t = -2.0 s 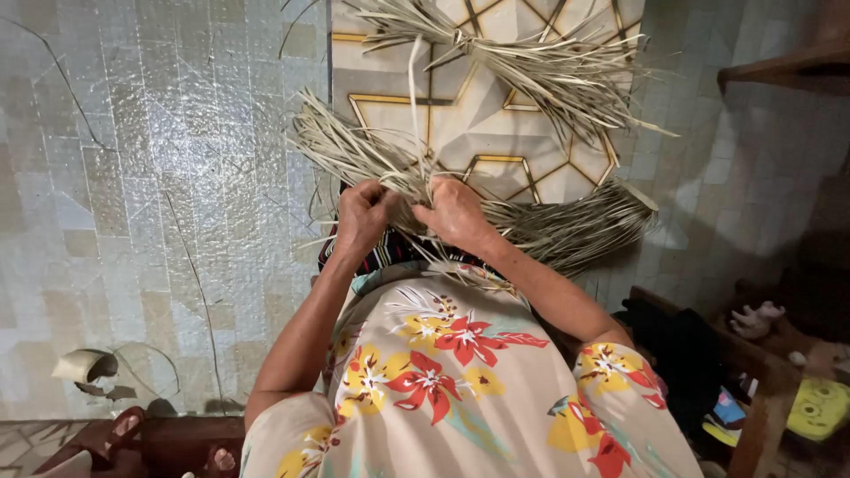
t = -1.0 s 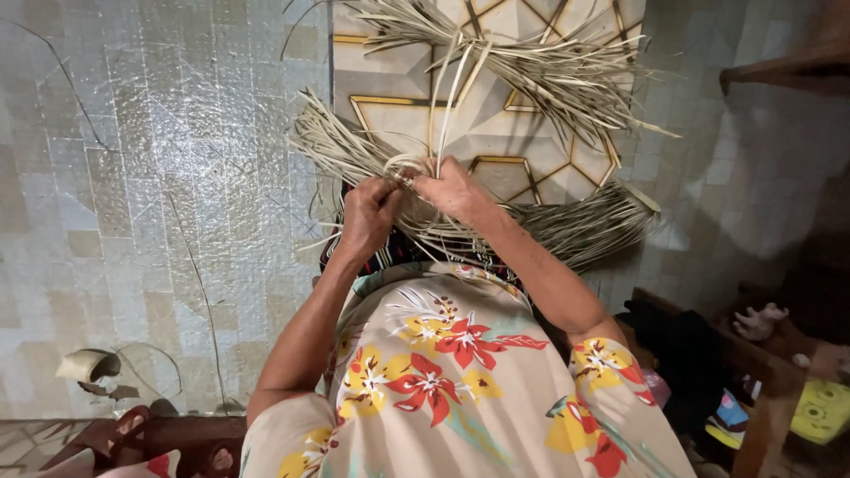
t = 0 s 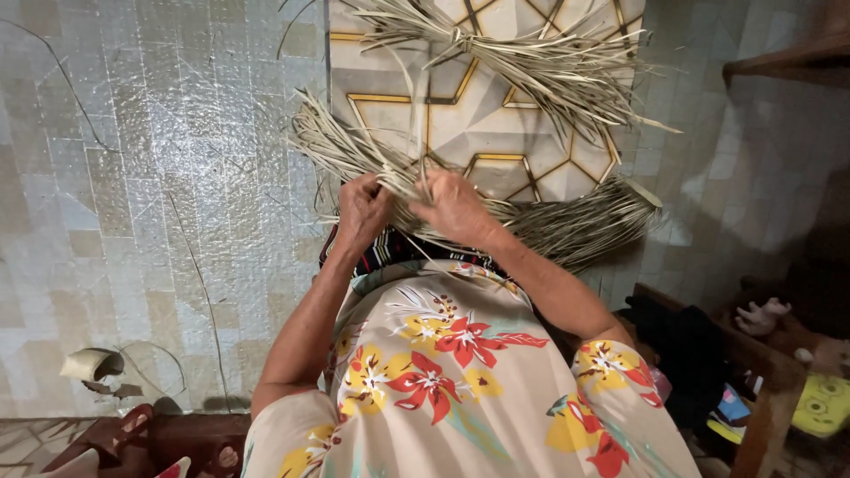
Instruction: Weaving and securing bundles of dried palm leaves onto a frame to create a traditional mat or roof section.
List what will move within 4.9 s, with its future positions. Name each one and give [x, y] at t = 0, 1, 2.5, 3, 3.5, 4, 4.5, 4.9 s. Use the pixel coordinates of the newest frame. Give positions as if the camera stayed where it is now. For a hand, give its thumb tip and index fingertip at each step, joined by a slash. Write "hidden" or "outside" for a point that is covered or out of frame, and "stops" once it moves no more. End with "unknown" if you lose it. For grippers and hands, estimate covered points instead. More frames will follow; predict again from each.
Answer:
partly woven palm leaf bundle: [401, 189] [419, 185] [395, 177] [396, 178] [392, 175] [393, 172] [406, 174] [404, 171]
left hand: [390, 180]/[376, 206] [415, 172]/[408, 189] [383, 199]/[375, 191] [380, 192]/[376, 194] [373, 182]/[375, 190] [388, 192]/[383, 192] [390, 185]/[385, 185] [373, 176]/[365, 181]
right hand: [407, 213]/[431, 212] [480, 249]/[478, 238] [427, 207]/[426, 213] [397, 210]/[397, 210] [400, 194]/[390, 199] [404, 190]/[399, 190] [547, 145]/[609, 106] [448, 216]/[451, 157]

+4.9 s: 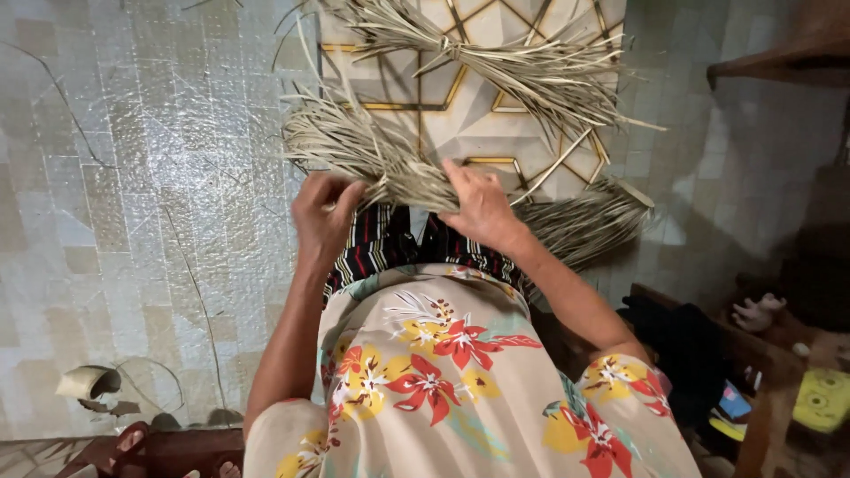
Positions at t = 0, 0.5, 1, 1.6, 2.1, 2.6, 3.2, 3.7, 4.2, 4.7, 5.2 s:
partly woven palm leaf bundle: [396, 177] [408, 175] [428, 131] [423, 154] [411, 162] [408, 164] [399, 155] stops
single dried palm leaf strip: hidden hidden hidden hidden hidden hidden hidden [619, 116] [599, 69] [602, 70] [617, 70]
left hand: [365, 182]/[357, 187] [412, 195]/[414, 167] [318, 42]/[325, 53] [440, 184]/[407, 168] [440, 186]/[420, 177] [376, 174]/[368, 183] [497, 139]/[489, 72] [504, 113]/[485, 45] stops
right hand: [440, 220]/[441, 162] [445, 201]/[440, 188] [486, 213]/[474, 180] [455, 190]/[457, 167] [445, 204]/[442, 191] [437, 200]/[452, 180] [552, 151]/[552, 143] [655, 114]/[668, 100] [654, 58]/[645, 63] [652, 62]/[652, 56] [665, 75]/[675, 73]

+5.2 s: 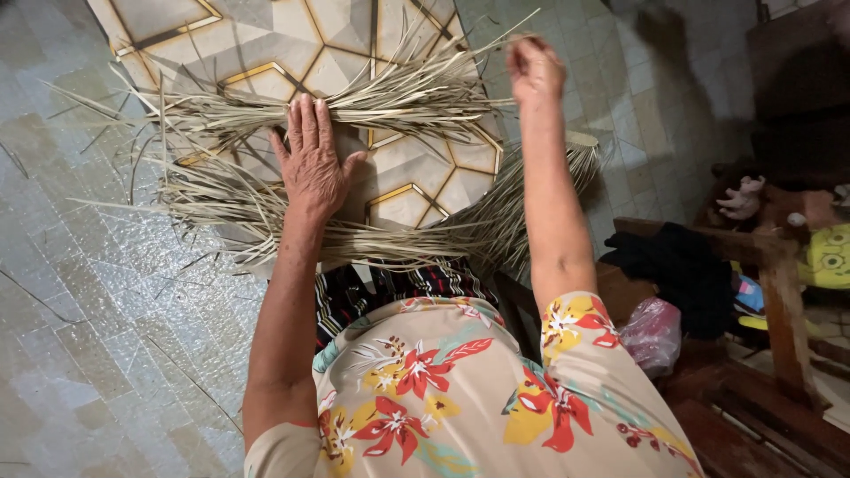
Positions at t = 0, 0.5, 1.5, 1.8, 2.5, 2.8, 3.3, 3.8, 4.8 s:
single dried palm leaf strip: [471, 56] [446, 105] [363, 263] [417, 245] [381, 279] [452, 285] [348, 254] [372, 239] hidden
left hand: [365, 154]/[321, 101] [354, 154]/[308, 113] [223, 290]/[223, 286] [189, 294]/[194, 293] [312, 281]/[309, 277] [302, 273]/[298, 266] [299, 279]/[298, 280] [168, 301]/[157, 321] [342, 148]/[340, 155]
right hand: [516, 42]/[525, 36] [785, 173]/[752, 138] [433, 250]/[441, 255] [525, 214]/[534, 217] [331, 293]/[329, 295] [336, 278]/[334, 271] [381, 239]/[369, 235] [522, 175]/[513, 169] [485, 42]/[484, 45]

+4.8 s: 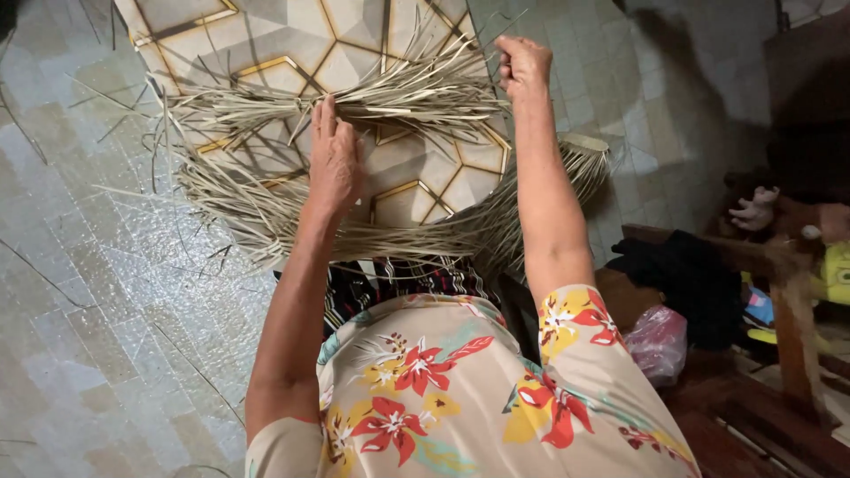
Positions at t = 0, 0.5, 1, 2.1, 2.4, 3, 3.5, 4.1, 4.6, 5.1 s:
single dried palm leaf strip: [465, 64] [486, 52] [621, 230] [312, 256] [170, 383] [308, 293] [419, 260] [354, 265] [277, 292] [346, 284]
left hand: [352, 143]/[350, 150] [353, 141]/[350, 153] [325, 204]/[326, 209] [151, 349]/[147, 370] [60, 369]/[51, 381] [234, 301]/[239, 304] [293, 289]/[283, 276] [302, 306]/[304, 308] [95, 440]/[105, 434] [267, 291]/[268, 292]
right hand: [499, 42]/[497, 45] [540, 36]/[552, 47] [554, 164]/[517, 172] [434, 186]/[429, 185] [480, 176]/[478, 179] [349, 284]/[338, 276] [340, 282]/[311, 252] [337, 259]/[326, 260] [441, 169]/[428, 169] [356, 231]/[361, 219]

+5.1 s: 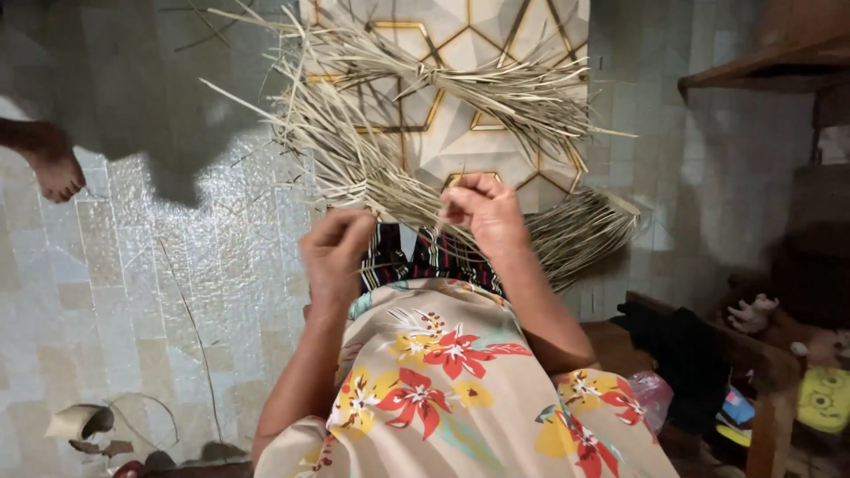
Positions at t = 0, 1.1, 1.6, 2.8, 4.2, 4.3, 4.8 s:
single dried palm leaf strip: [432, 236] [410, 228] [411, 230] [488, 203] [484, 187] [500, 191] [475, 191]
left hand: [368, 217]/[368, 217] [401, 229]/[402, 230] [389, 238]/[390, 245] [388, 236]/[388, 232] [285, 245]/[283, 242] [264, 258]/[262, 251] [352, 234]/[358, 229]
right hand: [450, 194]/[457, 185] [412, 225]/[413, 226] [417, 198]/[419, 201] [395, 228]/[402, 235] [415, 179]/[412, 173] [416, 182]/[415, 178] [365, 220]/[371, 207]

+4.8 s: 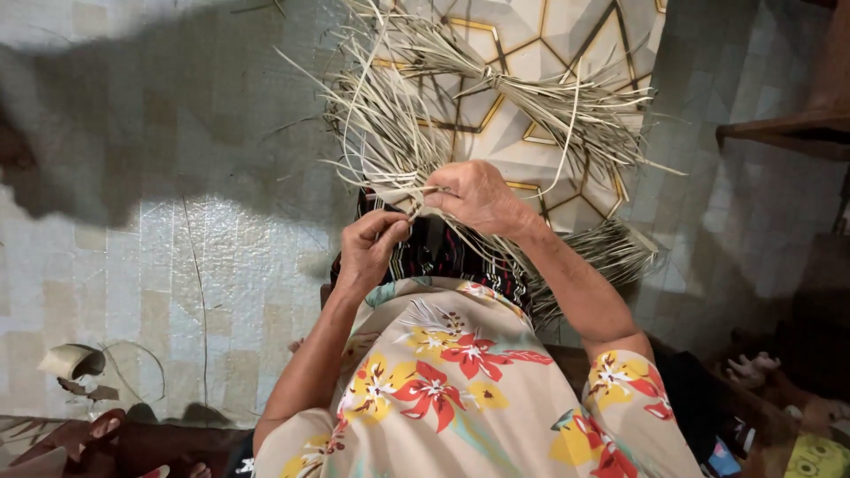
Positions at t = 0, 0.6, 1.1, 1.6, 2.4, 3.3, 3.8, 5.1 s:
partly woven palm leaf bundle: [418, 175] [418, 175] [430, 184] [431, 181] [430, 178] [428, 179] [434, 184] [423, 177]
single dried palm leaf strip: [531, 195] [422, 163] [419, 174] [419, 171] [416, 167] [430, 121] [433, 125] [419, 145]
left hand: [399, 217]/[406, 213] [373, 209]/[375, 205] [406, 198]/[398, 192] [411, 193]/[402, 192] [411, 188]/[406, 192] [405, 186]/[403, 191] [413, 191]/[411, 191] [411, 186]/[412, 184]
right hand: [418, 205]/[426, 194] [429, 174]/[430, 171] [420, 163]/[427, 162] [420, 161]/[426, 160] [417, 156]/[419, 156] [431, 163]/[444, 162] [462, 210]/[469, 204] [418, 196]/[421, 200]

